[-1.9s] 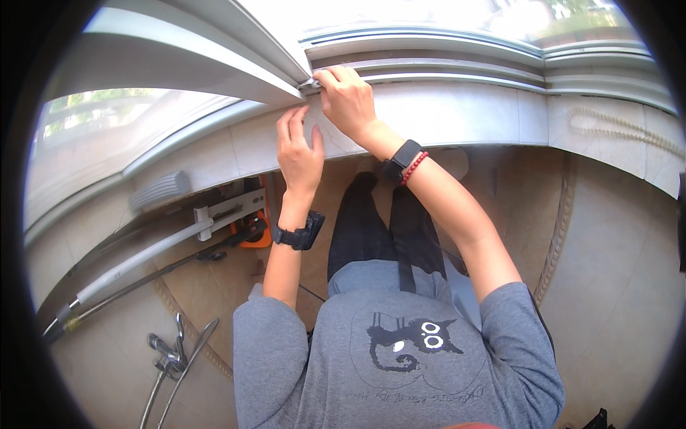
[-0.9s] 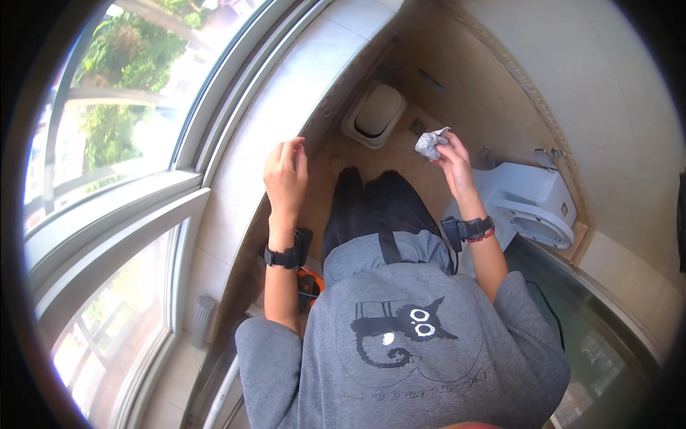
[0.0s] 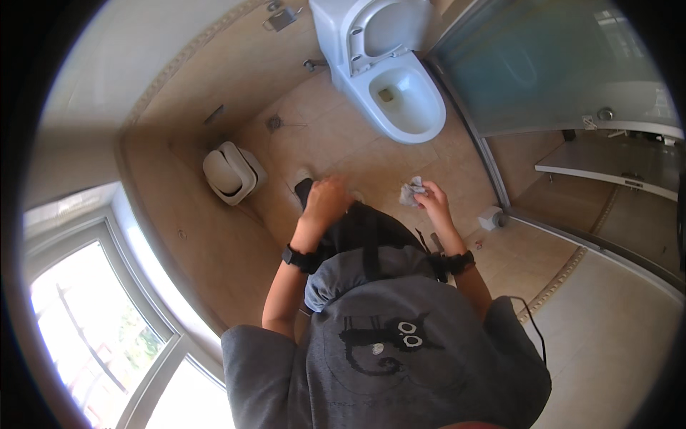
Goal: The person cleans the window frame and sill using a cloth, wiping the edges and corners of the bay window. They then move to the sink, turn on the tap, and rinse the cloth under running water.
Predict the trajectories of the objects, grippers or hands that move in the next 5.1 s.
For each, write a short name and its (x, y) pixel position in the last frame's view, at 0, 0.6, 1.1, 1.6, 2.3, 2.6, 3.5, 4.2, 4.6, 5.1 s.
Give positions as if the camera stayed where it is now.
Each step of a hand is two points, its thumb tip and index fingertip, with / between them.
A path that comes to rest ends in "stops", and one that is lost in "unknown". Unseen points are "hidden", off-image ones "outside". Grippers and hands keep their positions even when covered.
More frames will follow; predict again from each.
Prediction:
small grey cleaning cloth: (413, 192) (435, 135) (460, 121) (507, 150) (499, 247) (497, 258) (545, 195) (575, 164) (583, 152) (589, 165)
left hand: (351, 197)/(346, 180) (429, 139)/(427, 128) (459, 123)/(452, 117) (510, 158)/(502, 156) (503, 249)/(495, 253) (501, 260)/(494, 265) (548, 197)/(544, 202) (578, 165)/(576, 169) (585, 156)/(583, 157) (591, 167)/(588, 169)
right hand: (416, 194)/(416, 186) (438, 138)/(436, 129) (463, 123)/(458, 116) (508, 142)/(503, 141) (537, 155)/(534, 155) (543, 157)/(539, 156) (576, 141)/(571, 141) (575, 117)/(571, 116) (578, 114)/(574, 112) (594, 133)/(591, 131)

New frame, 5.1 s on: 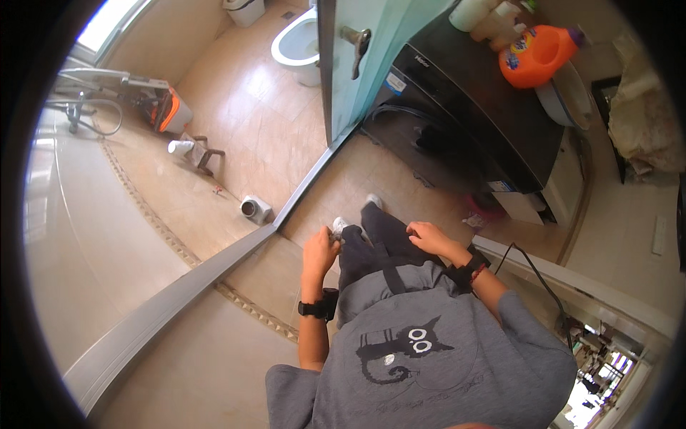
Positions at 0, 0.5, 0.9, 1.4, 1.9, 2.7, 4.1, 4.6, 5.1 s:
small grey cleaning cloth: (336, 236) (357, 189) (455, 166) (493, 172) (513, 190) (482, 122) (546, 149) (537, 150) (534, 152)
left hand: (336, 242)/(327, 236) (354, 200)/(348, 192) (450, 181)/(444, 170) (490, 181)/(484, 174) (508, 201)/(506, 191) (485, 128)/(480, 119) (550, 151)/(544, 147) (541, 151)/(534, 149) (538, 153)/(531, 151)
right hand: (409, 237)/(407, 230) (463, 223)/(462, 215) (470, 214)/(467, 209) (483, 178)/(476, 170) (508, 196)/(504, 189) (543, 183)/(540, 181) (567, 136)/(570, 128) stops

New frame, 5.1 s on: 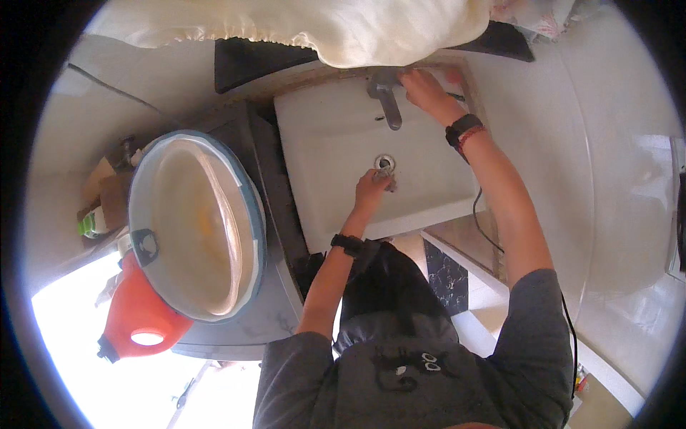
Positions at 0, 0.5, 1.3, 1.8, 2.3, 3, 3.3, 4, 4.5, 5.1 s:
small grey cleaning cloth: (386, 179) (375, 195) (386, 166) (390, 140) (392, 135) (387, 136) (391, 142) (394, 137) (386, 150) (394, 135)
left hand: (389, 180)/(383, 177) (378, 195)/(372, 192) (381, 165)/(380, 164) (390, 134)/(385, 128) (383, 130)/(378, 128) (376, 137)/(370, 138) (382, 124)/(378, 126) (393, 125)/(391, 123) (383, 124)/(378, 120) (374, 129)/(372, 117)
right hand: (412, 90)/(403, 83) (413, 85)/(404, 83) (408, 108)/(408, 96) (399, 133)/(395, 129) (407, 124)/(402, 121) (408, 124)/(400, 119) (401, 137)/(397, 127) (398, 147)/(397, 124) (394, 150)/(393, 142) (416, 123)/(410, 123)

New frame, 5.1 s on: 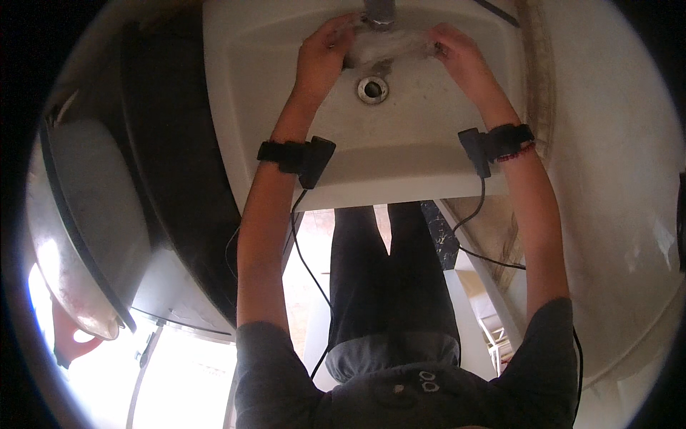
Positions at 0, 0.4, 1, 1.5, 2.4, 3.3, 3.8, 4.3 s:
small grey cleaning cloth: (386, 47) (372, 76) (393, 53) (391, 59) (370, 39) (402, 53) (377, 32) (400, 39)
left hand: (352, 34)/(352, 15) (361, 44)/(362, 20) (378, 36)/(380, 38) (386, 32)/(395, 46) (369, 34)/(367, 23) (392, 30)/(399, 39) (377, 35)/(371, 35) (404, 55)/(392, 54)
right hand: (429, 35)/(420, 33) (371, 51)/(369, 53) (393, 25)/(385, 27) (386, 23)/(387, 30) (382, 33)/(375, 33) (402, 34)/(403, 39) (382, 23)/(383, 23) (388, 17)/(384, 20)

